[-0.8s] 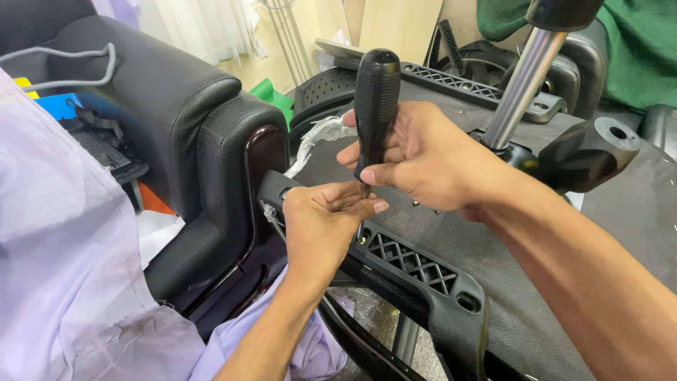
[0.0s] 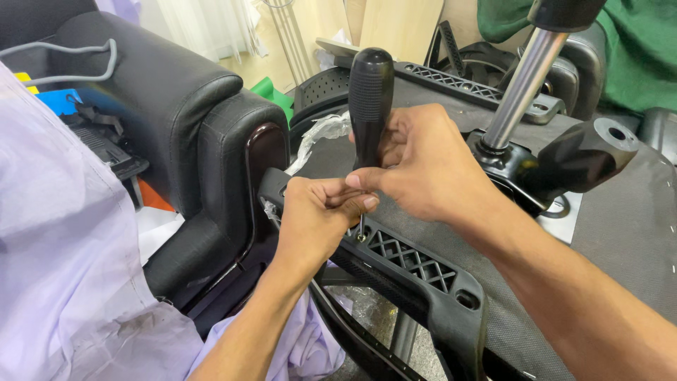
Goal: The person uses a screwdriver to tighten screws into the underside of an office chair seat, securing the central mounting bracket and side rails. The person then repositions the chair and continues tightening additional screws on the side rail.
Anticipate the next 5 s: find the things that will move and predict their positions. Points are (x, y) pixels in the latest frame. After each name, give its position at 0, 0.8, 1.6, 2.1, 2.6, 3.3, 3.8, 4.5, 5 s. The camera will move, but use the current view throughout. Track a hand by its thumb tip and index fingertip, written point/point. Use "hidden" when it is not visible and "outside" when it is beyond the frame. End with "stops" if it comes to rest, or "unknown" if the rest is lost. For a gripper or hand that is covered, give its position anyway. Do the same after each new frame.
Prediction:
black-handled screwdriver: (369, 129) (365, 132) (366, 133) (366, 131) (377, 128) (383, 134) (378, 131) (367, 131) (369, 133)
left hand: (375, 201)/(376, 195) (376, 210)/(376, 206) (377, 212)/(367, 213) (381, 204)/(375, 193) (380, 199)/(388, 194) (380, 205)/(375, 206) (382, 202)/(379, 188) (379, 203)/(378, 197) (380, 201)/(368, 208)
right hand: (355, 182)/(363, 154) (346, 174)/(360, 156) (342, 174)/(346, 159) (363, 175)/(344, 139) (353, 171)/(358, 144) (349, 178)/(363, 166) (370, 176)/(354, 132) (354, 176)/(352, 141) (344, 178)/(355, 149)

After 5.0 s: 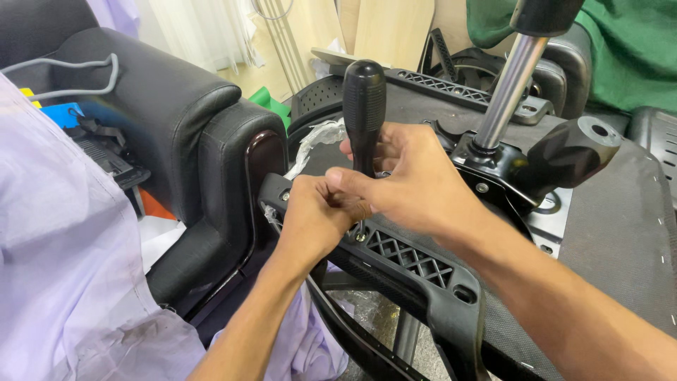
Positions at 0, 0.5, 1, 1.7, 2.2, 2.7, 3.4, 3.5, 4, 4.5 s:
left hand: (375, 202)/(364, 210) (372, 199)/(370, 193) (374, 203)/(374, 204) (376, 203)/(361, 215) (377, 201)/(369, 194) (374, 199)/(374, 198) (373, 207)/(373, 197) (370, 210)/(375, 199) (374, 207)/(363, 193) (371, 202)/(369, 188)
right hand: (339, 180)/(349, 152) (349, 170)/(349, 139) (348, 176)/(356, 152) (341, 174)/(356, 158) (358, 174)/(340, 137) (343, 172)/(348, 141) (343, 172)/(351, 147) (344, 173)/(351, 147) (358, 168)/(336, 132) (349, 164)/(343, 138)

